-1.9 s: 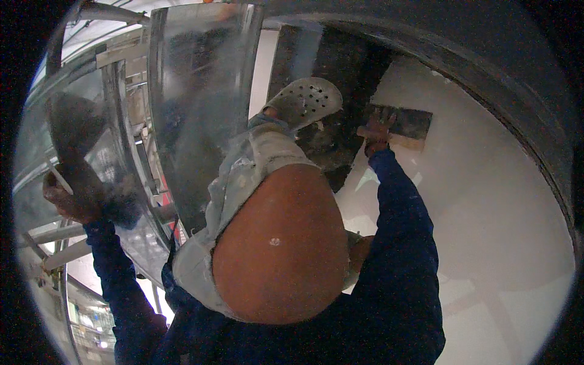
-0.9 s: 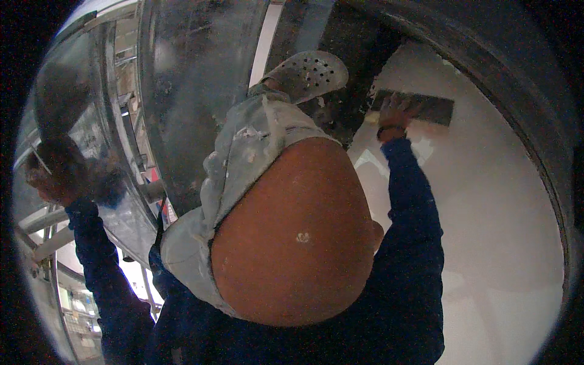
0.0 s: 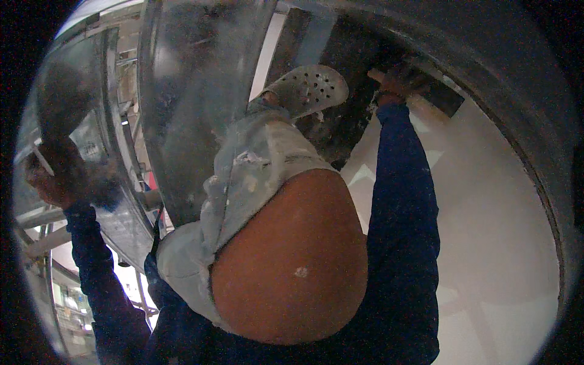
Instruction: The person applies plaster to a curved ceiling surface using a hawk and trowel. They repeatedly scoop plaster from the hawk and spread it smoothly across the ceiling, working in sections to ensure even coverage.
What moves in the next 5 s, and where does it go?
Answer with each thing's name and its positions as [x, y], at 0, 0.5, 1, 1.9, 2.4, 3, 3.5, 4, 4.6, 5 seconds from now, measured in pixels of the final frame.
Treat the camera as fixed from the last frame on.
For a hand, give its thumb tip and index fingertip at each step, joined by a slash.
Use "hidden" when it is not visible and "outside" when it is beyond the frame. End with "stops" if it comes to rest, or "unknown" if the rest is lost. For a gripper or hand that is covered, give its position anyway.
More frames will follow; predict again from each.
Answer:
wide rectangular trowel with wooden grip: [420, 91] hidden hidden [443, 107] [452, 111] [397, 195] [439, 116] [400, 182] [440, 194] [441, 226]
triangular metal putty knife: [44, 160] [43, 166] [40, 157] [45, 158] [46, 157] [50, 139] [43, 135] [49, 118] [58, 95] [53, 84]
left hand: [58, 138]/[41, 150] [56, 140]/[44, 150] [56, 146]/[39, 150] [59, 139]/[42, 147] [58, 135]/[42, 143] [63, 123]/[42, 132] [56, 122]/[47, 133] [63, 130]/[47, 133] [72, 94]/[49, 101] [68, 101]/[50, 106]

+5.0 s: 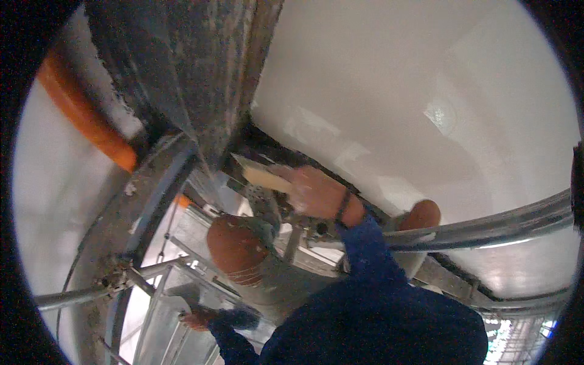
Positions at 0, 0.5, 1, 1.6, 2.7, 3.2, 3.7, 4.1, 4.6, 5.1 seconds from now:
wide rectangular trowel with wooden grip: [265, 173] [347, 308] [459, 309] [466, 304] [478, 311] [463, 336] outside [384, 364] outside outside
triangular metal putty knife: [178, 304] hidden hidden [125, 141] [481, 211] [467, 196] [464, 197] [462, 198] [458, 199] [456, 200]
left hand: [193, 306]/[184, 313] [185, 277]/[175, 279] [192, 262]/[182, 260] [194, 150]/[162, 129] [464, 233]/[469, 210] [439, 223]/[447, 211] [443, 200]/[449, 196] [422, 202]/[429, 198] [434, 227]/[438, 209] [434, 227]/[439, 206]
right hand: [297, 200]/[281, 172] [365, 319]/[342, 303] [452, 317]/[456, 296] [466, 319]/[473, 323] [501, 274]/[494, 253] [447, 352]/[473, 337] outside outside outside/[378, 362] outside/[403, 364]

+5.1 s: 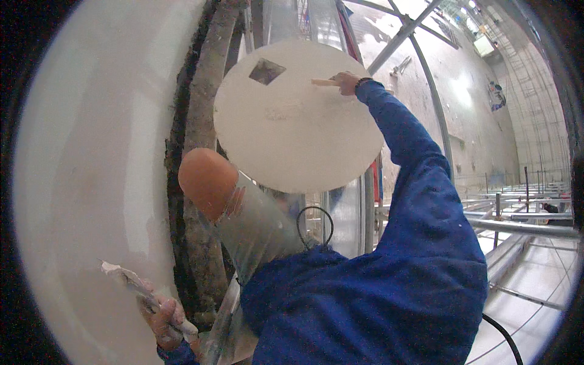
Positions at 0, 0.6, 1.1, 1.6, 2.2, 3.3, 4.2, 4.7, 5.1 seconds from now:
wide rectangular trowel with wooden grip: [338, 83] [343, 117] [345, 93] [351, 125] [331, 92] [347, 92] [343, 116] [358, 126] [337, 90]
triangular metal putty knife: [130, 281] [127, 279] [126, 278] [132, 278] [133, 275] [119, 275] [127, 269] [135, 262] [130, 278]
left hand: [168, 301]/[145, 281] [159, 298]/[139, 280] [158, 292]/[151, 289] [160, 293]/[148, 283] [158, 295]/[150, 291] [150, 290]/[147, 283] [157, 292]/[160, 292] [160, 302]/[167, 290] [158, 306]/[167, 287]
right hand: [338, 93]/[329, 85] [353, 126]/[344, 121] [349, 105]/[341, 96] [361, 132]/[353, 123] [335, 105]/[337, 96] [361, 102]/[357, 99] [347, 131]/[334, 113] [366, 128]/[350, 124] [353, 98]/[343, 93]

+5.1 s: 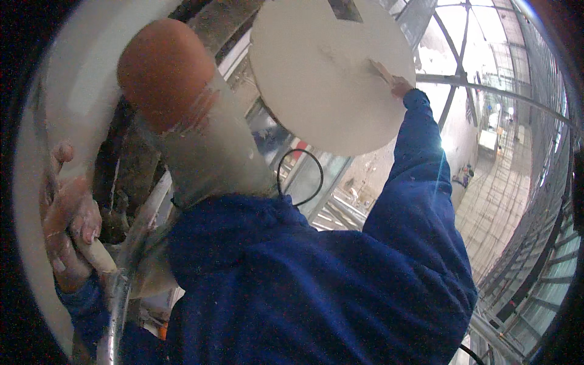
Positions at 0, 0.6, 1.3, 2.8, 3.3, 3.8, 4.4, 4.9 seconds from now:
wide rectangular trowel with wooden grip: [386, 76] [392, 110] [361, 134] [364, 118] [378, 57] [303, 8] [222, 33] [169, 63]
triangular metal putty knife: [44, 146] [54, 146] [39, 138] [47, 126] [85, 107] [63, 100] [35, 151] [35, 161]
left hand: [66, 209]/[87, 176] [52, 217]/[92, 161] [54, 215]/[81, 173] [82, 197]/[74, 170] [103, 213]/[89, 138] [94, 192]/[62, 127] [75, 234]/[29, 191] [75, 241]/[39, 185]
right hand: [393, 93]/[388, 82] [399, 124]/[393, 107] [358, 143]/[352, 126] [371, 135]/[365, 125] [364, 85]/[369, 67] [220, 105]/[205, 68] [139, 71]/[135, 18] [102, 120]/[87, 77]

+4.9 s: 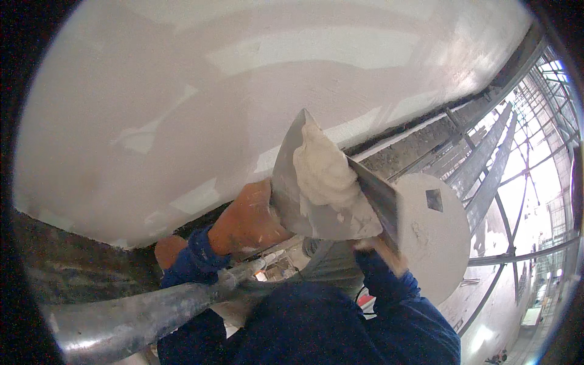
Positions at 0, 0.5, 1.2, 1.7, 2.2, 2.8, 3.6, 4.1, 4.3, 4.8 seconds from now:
wide rectangular trowel with wooden grip: [383, 208] [409, 181] [310, 233] [303, 208] [394, 108] [392, 76] [250, 128] [324, 141] [401, 86] [379, 70]
triangular metal putty knife: [319, 185] [305, 174] [293, 180] [273, 165] [210, 154] [152, 146] [145, 157] [227, 131] [170, 72] [148, 60]
left hand: [303, 232]/[296, 191] [292, 226]/[280, 193] [265, 172]/[257, 163] [251, 190]/[242, 174] [203, 175]/[194, 170] [175, 175]/[160, 157] [173, 196]/[167, 189] [233, 197]/[209, 143] [198, 123]/[185, 107] [186, 110]/[180, 92]
right hand: [340, 204]/[342, 180] [375, 221]/[372, 201] [344, 200]/[322, 194] [341, 199]/[327, 195] [400, 106]/[399, 103] [386, 81]/[390, 73] [241, 150]/[247, 120] [318, 159]/[312, 135] [396, 82]/[409, 74] [373, 82]/[380, 67]

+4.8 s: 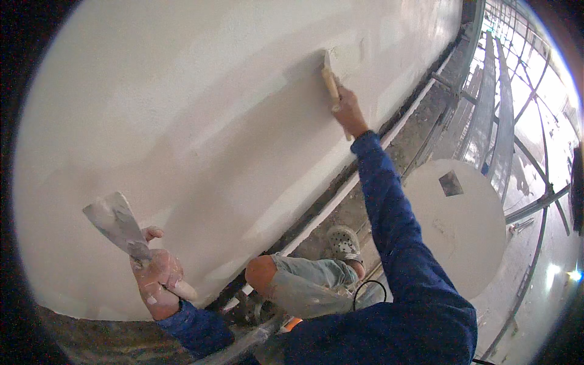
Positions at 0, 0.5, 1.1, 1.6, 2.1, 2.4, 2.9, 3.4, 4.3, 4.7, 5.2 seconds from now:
wide rectangular trowel with wooden grip: [334, 89] [214, 210] [373, 89] [320, 82] [369, 87] [362, 76] [301, 121] [341, 74] [289, 98] [370, 64] [264, 120]
triangular metal putty knife: [119, 226] [92, 256] [161, 236] [186, 221] [205, 229] [204, 225] [212, 237] [212, 217] [172, 228] [162, 239] [110, 284]
left hand: [160, 252]/[154, 230] [138, 266]/[125, 253] [185, 260]/[177, 256] [214, 248]/[196, 235] [237, 266]/[214, 248] [232, 256]/[208, 245] [238, 261]/[220, 252] [245, 247]/[220, 234] [210, 243]/[186, 239] [198, 252]/[174, 246] [151, 284]/[147, 273]
right hand: [333, 106]/[334, 85] [213, 227]/[210, 197] [367, 82]/[369, 77] [310, 101]/[322, 73] [367, 82]/[365, 80] [357, 72]/[355, 67] [301, 136]/[298, 103] [330, 92]/[344, 72] [286, 119]/[293, 95] [362, 63]/[364, 57] [263, 147]/[279, 114]

